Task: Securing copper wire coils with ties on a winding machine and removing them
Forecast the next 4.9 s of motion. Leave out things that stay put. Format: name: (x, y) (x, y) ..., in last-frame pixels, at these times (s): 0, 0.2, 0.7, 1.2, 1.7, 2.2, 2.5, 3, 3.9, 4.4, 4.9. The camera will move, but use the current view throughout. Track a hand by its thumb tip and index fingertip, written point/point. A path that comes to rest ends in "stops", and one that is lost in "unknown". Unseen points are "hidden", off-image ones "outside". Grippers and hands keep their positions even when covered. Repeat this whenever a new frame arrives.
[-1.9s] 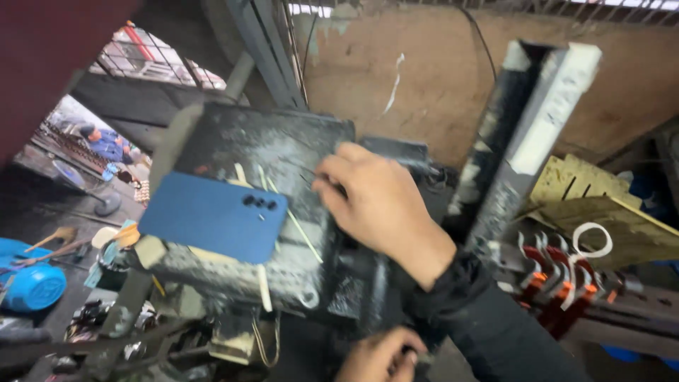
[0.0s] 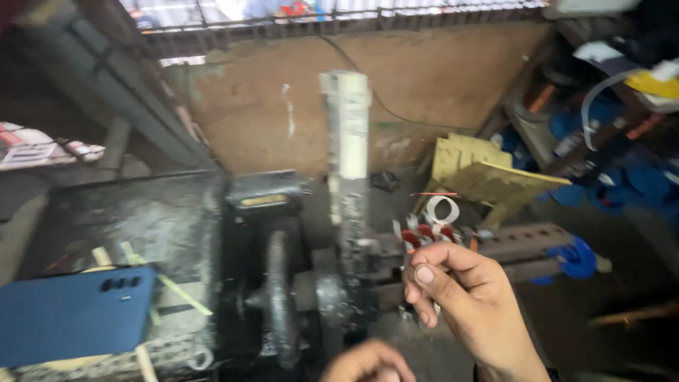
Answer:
short copper tie wire: (412, 228) (466, 271) (508, 312) (502, 306) (493, 289) (460, 300) (466, 304) (453, 289) (453, 294) (449, 307) (445, 304)
right hand: (418, 271)/(414, 277) (476, 299)/(468, 308) (509, 335)/(505, 347) (510, 343)/(504, 352) (506, 341)/(502, 355) (484, 322)/(476, 321) (490, 324)/(485, 324) (475, 290)/(463, 291) (464, 302)/(461, 304) (457, 316)/(458, 323) (455, 305)/(452, 313)

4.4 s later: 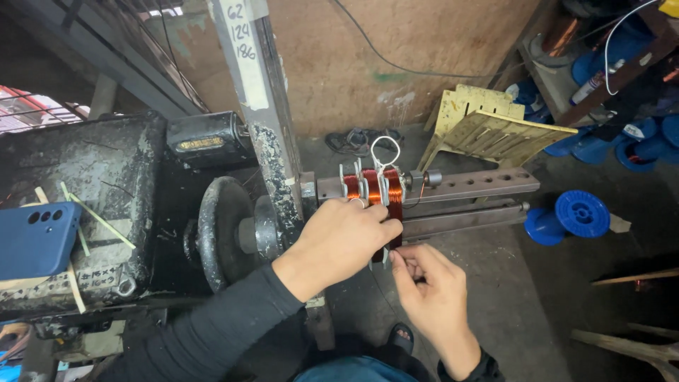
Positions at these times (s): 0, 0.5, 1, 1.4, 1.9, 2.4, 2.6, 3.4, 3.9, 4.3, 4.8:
short copper tie wire: (388, 248) (389, 246) hidden hidden hidden (382, 234) (380, 234) (381, 238) (378, 232) stops
left hand: (371, 235)/(379, 236) (364, 233)/(383, 227) (371, 230)/(368, 236) (372, 248)/(371, 242) (371, 235)/(373, 232) (370, 239)/(368, 223) (371, 229)/(367, 222) (378, 234)/(370, 231) (379, 236)/(371, 236) (374, 234)/(371, 232) (377, 230)/(381, 225)
right hand: (394, 257)/(395, 263) (402, 248)/(399, 256) (356, 261)/(361, 273) (391, 252)/(390, 247) (376, 255)/(387, 243) (389, 238)/(386, 238) (392, 237)/(388, 238) (382, 246)/(388, 231) (374, 235)/(382, 227) stops

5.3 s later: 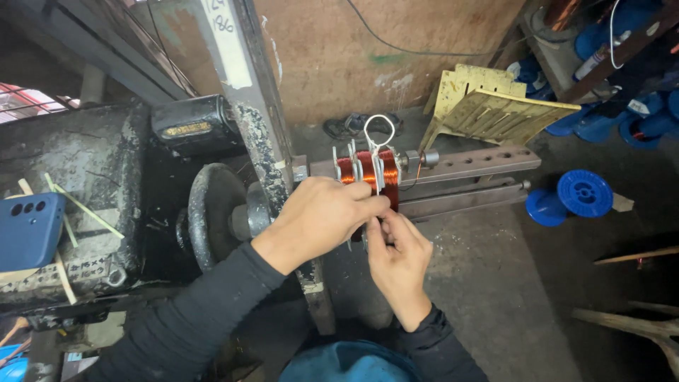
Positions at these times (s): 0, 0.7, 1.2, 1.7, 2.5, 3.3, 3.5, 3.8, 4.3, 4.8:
left hand: (370, 212)/(380, 211) (382, 212)/(376, 207) (387, 211)/(378, 204) (386, 218)/(372, 210) (387, 213)/(380, 209) (383, 218)/(376, 215) (384, 219)/(381, 213) (373, 214)/(382, 209) (380, 219)/(376, 212) (383, 212)/(377, 216)
right hand: (377, 218)/(373, 214) (380, 222)/(374, 222) (378, 227)/(377, 218) (364, 232)/(363, 232) (389, 223)/(385, 224) (358, 244)/(358, 242) (365, 247)/(369, 244) (386, 225)/(390, 225) (354, 240)/(351, 241) (378, 238)/(379, 232)

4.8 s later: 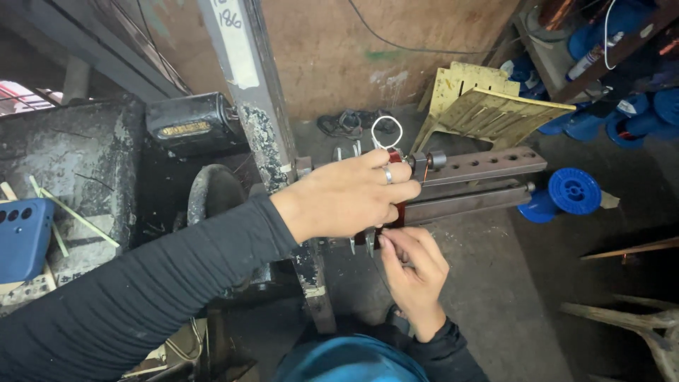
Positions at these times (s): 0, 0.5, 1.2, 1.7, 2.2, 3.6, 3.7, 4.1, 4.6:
left hand: (389, 213)/(383, 217) (388, 217)/(384, 218) (378, 212)/(382, 220) (375, 215)/(387, 221) (380, 215)/(385, 220) (388, 214)/(384, 216) (387, 213)/(386, 217) (391, 216)/(388, 213) (386, 213)/(389, 208)
right hand: (384, 239)/(384, 234) (372, 241)/(373, 239) (393, 228)/(389, 231) (363, 244)/(370, 244) (386, 233)/(386, 231) (382, 246)/(384, 237) (378, 247)/(382, 241) (386, 240)/(384, 233) (380, 236)/(381, 227)

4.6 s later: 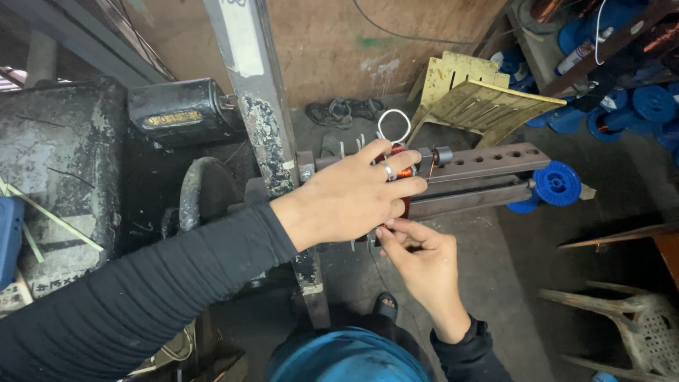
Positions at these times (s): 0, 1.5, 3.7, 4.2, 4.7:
short copper tie wire: (382, 226) (385, 229) (344, 297) (344, 301) (372, 340)
left hand: (389, 211)/(391, 206) (392, 223)/(390, 206) (344, 324)/(343, 325) (357, 311)/(355, 312) (370, 347)/(363, 348)

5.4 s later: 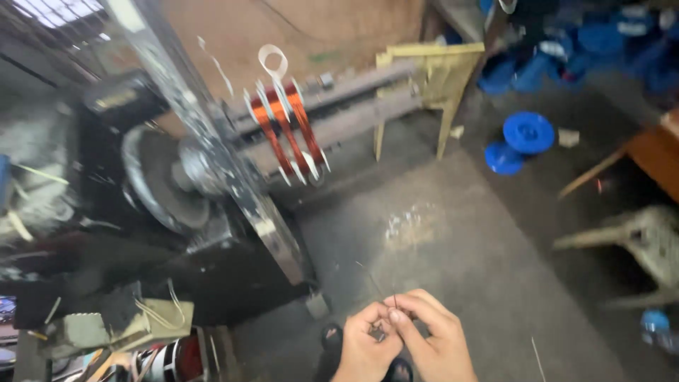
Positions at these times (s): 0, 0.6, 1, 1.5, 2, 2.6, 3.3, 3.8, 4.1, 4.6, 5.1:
short copper tie wire: (378, 286) (332, 132) (310, 114) (303, 119) (305, 117) (307, 112) (308, 120) (309, 126) (304, 133) (301, 138) (291, 131)
left hand: (400, 319)/(392, 331) (287, 137)/(285, 126) (294, 130)/(290, 116) (297, 128)/(292, 127) (293, 129)/(292, 127) (293, 108)/(295, 107) (300, 113)/(302, 110) (305, 111)/(302, 116) (300, 105)/(296, 115) (296, 101)/(296, 106) (278, 102)/(287, 105)
right hand: (393, 310)/(386, 306) (343, 139)/(339, 140) (327, 112)/(320, 111) (316, 120)/(312, 115) (312, 113)/(314, 112) (319, 116)/(319, 119) (309, 142)/(319, 148) (311, 126)/(316, 134) (307, 141)/(311, 138) (311, 155)/(314, 140) (305, 142)/(306, 143)

